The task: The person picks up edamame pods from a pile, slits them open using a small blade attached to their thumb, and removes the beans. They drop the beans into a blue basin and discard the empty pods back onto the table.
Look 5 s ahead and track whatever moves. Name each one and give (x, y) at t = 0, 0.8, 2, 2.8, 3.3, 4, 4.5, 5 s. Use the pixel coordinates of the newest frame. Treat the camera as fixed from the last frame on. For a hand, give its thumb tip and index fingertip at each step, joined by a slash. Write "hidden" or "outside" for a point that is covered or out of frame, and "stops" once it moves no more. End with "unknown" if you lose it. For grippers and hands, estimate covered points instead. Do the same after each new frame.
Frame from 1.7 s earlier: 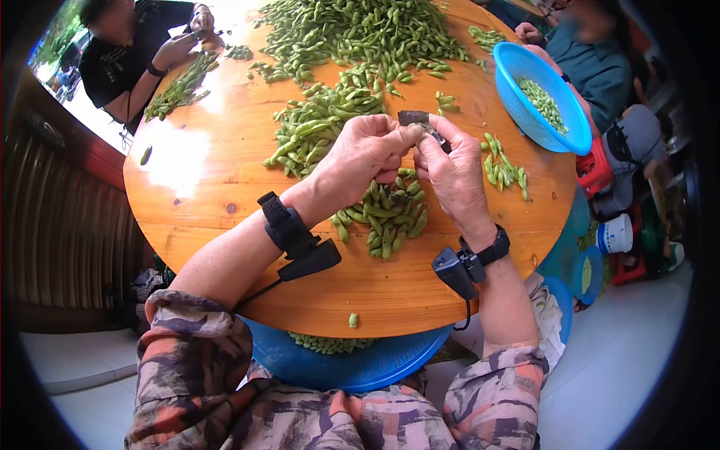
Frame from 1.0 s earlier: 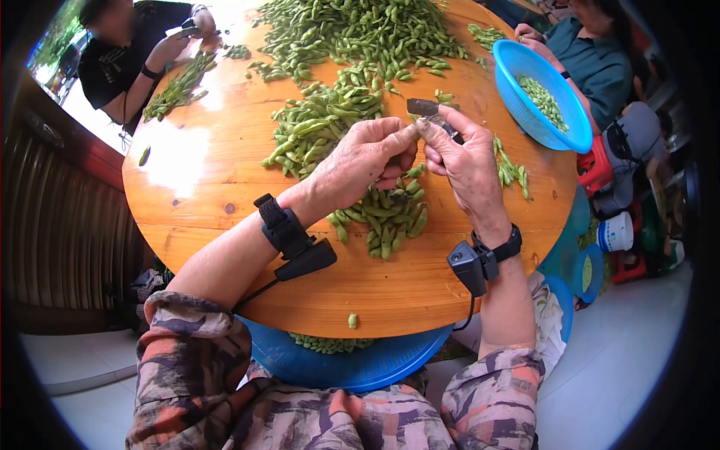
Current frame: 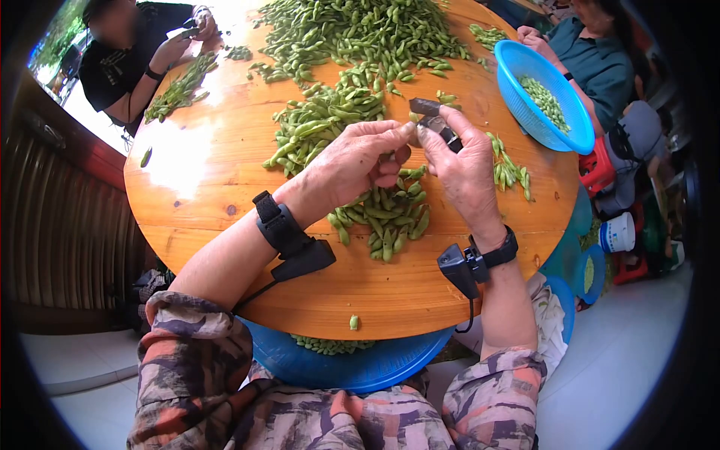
small dark blade: (443, 132) (425, 135) (426, 140) (435, 134) (428, 147) (439, 139) (421, 146) (420, 148)
green edamame pod: (413, 130) (410, 131) (404, 135) (412, 128) (412, 138) (409, 136) (402, 146) (400, 148)
left hand: (407, 128)/(416, 147) (406, 129)/(398, 129) (399, 133)/(397, 116) (403, 125)/(399, 124) (415, 131)/(404, 154) (399, 135)/(408, 151) (399, 151)/(406, 162) (400, 145)/(408, 158)
right hand: (425, 127)/(418, 113) (422, 135)/(409, 128) (421, 140)/(407, 132) (423, 136)/(414, 127) (420, 145)/(416, 128) (422, 139)/(419, 125) (410, 146)/(406, 124) (411, 152)/(405, 124)

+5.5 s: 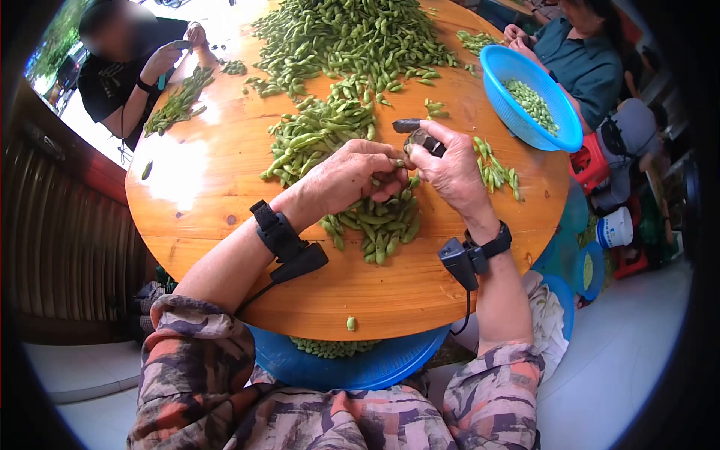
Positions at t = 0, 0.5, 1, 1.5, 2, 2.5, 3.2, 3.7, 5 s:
small dark blade: (426, 142) (460, 128) (406, 151) (412, 152) (415, 153) (421, 148) (449, 134) (450, 133) (455, 132)
green edamame pod: (399, 163) (395, 157) (389, 152) (390, 157) (394, 162) (400, 155) hidden hidden hidden
left hand: (394, 162)/(405, 171) (387, 155)/(406, 157) (386, 149)/(400, 149) (388, 152)/(399, 139) (392, 155)/(400, 145) (396, 154)/(408, 150) (390, 155)/(407, 147) (384, 146)/(402, 142) (409, 200)/(411, 194)
right hand: (411, 150)/(403, 133) (452, 126)/(452, 110) (403, 152)/(394, 127) (399, 160)/(399, 137) (401, 161)/(400, 141) (406, 157)/(400, 136) (429, 132)/(432, 115) (432, 134)/(430, 113) (449, 129)/(451, 119)

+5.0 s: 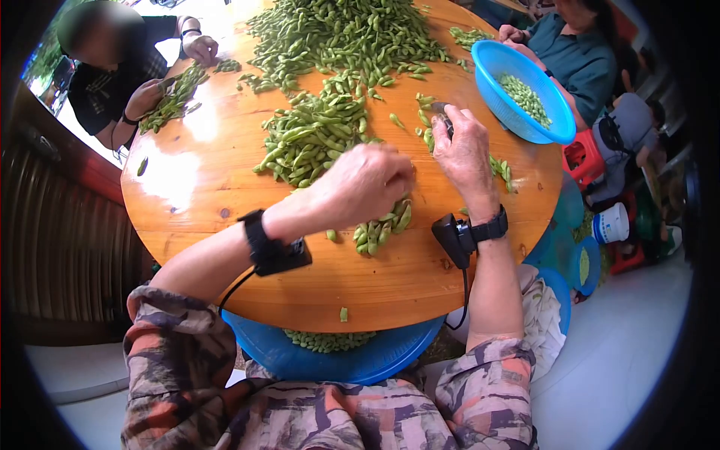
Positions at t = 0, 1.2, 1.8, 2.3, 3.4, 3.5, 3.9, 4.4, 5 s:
small dark blade: (446, 124) (463, 117) (421, 135) (407, 134) (403, 129) (400, 129) (399, 134) (412, 140) (411, 139)
left hand: (400, 190)/(402, 185) (394, 164)/(398, 158) (393, 123)/(398, 130) (384, 135)/(385, 138) (390, 134)/(388, 143) (386, 132)/(385, 139) (374, 133)/(378, 140) (381, 130)/(385, 130) (380, 132)/(385, 136)
right hand: (440, 120)/(442, 111) (458, 109)/(456, 102) (416, 130)/(402, 125) (405, 134)/(390, 128) (404, 131)/(391, 128) (402, 131)/(390, 129) (397, 134)/(386, 131) (402, 138)/(398, 128) (400, 139)/(397, 129)

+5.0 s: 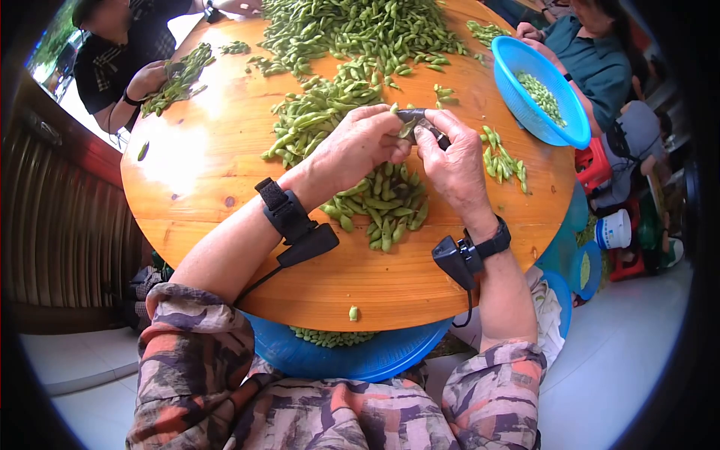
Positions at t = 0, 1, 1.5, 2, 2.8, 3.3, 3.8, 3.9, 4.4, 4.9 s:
small dark blade: (432, 132) (450, 128) (458, 127) (455, 125) (426, 124) (420, 123) (417, 123) stops
green edamame pod: (405, 126) (429, 127) hidden hidden hidden hidden hidden hidden hidden hidden
left hand: (400, 122)/(406, 127) (416, 145)/(431, 147) (404, 173)/(398, 167) (400, 174)/(405, 169) (406, 113)/(404, 129) (401, 116)/(393, 127) (400, 112)/(401, 127) (396, 111)/(397, 125) (392, 106)/(385, 112) (396, 108)/(397, 126)
right hand: (421, 131)/(417, 120) (433, 122)/(437, 112) (446, 118)/(449, 112) (447, 120)/(448, 113) (429, 121)/(416, 118) (425, 123)/(414, 119) (423, 123)/(412, 120) (425, 122)/(413, 120) (423, 122)/(412, 119) (417, 125)/(406, 117)

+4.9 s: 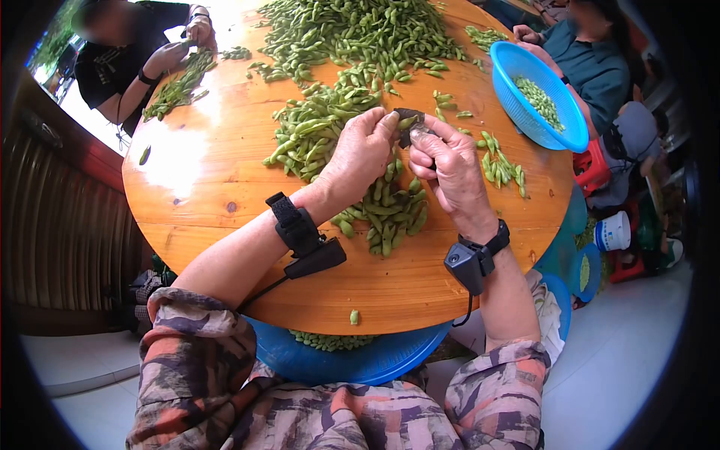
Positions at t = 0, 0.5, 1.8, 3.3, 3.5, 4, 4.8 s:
small dark blade: (413, 132) (421, 137) (461, 126) (421, 127) (416, 128) (423, 129) (443, 130)
left hand: (396, 115)/(397, 132) (413, 129)/(392, 131) (394, 126)/(391, 124) (402, 116)/(406, 124) (399, 117)/(401, 123) (401, 118)/(406, 126) (403, 124)/(415, 133)
right hand: (416, 132)/(406, 124) (420, 136)/(408, 132) (461, 129)/(462, 113) (416, 128)/(405, 122) (423, 126)/(407, 122) (419, 132)/(406, 117) (436, 133)/(429, 128)

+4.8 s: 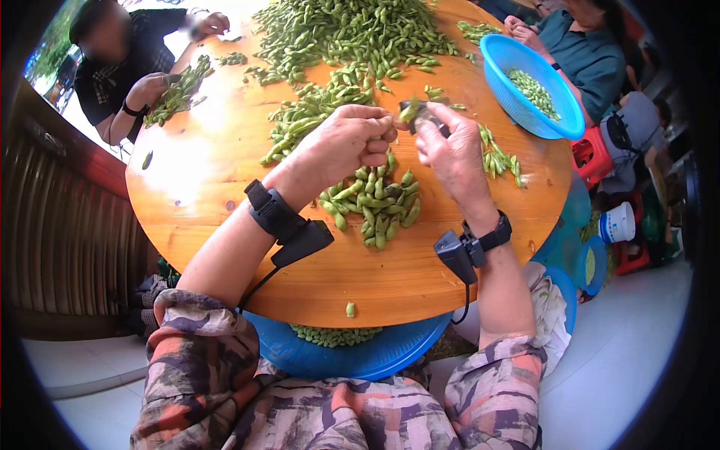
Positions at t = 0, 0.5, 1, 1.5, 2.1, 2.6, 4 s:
small dark blade: (431, 123) (450, 126) (444, 127) (439, 129) (399, 131) stops
left hand: (391, 118)/(404, 127) (385, 211)/(401, 215) (377, 159)/(385, 157) (372, 169)/(382, 166) (384, 124)/(376, 111) (381, 119)/(380, 108) (384, 132)/(382, 116)
right hand: (424, 125)/(417, 121) (452, 125)/(451, 122) (444, 124)/(440, 120) (437, 125)/(437, 125) (403, 129)/(389, 122) (404, 127)/(391, 121) (396, 136)/(385, 137)

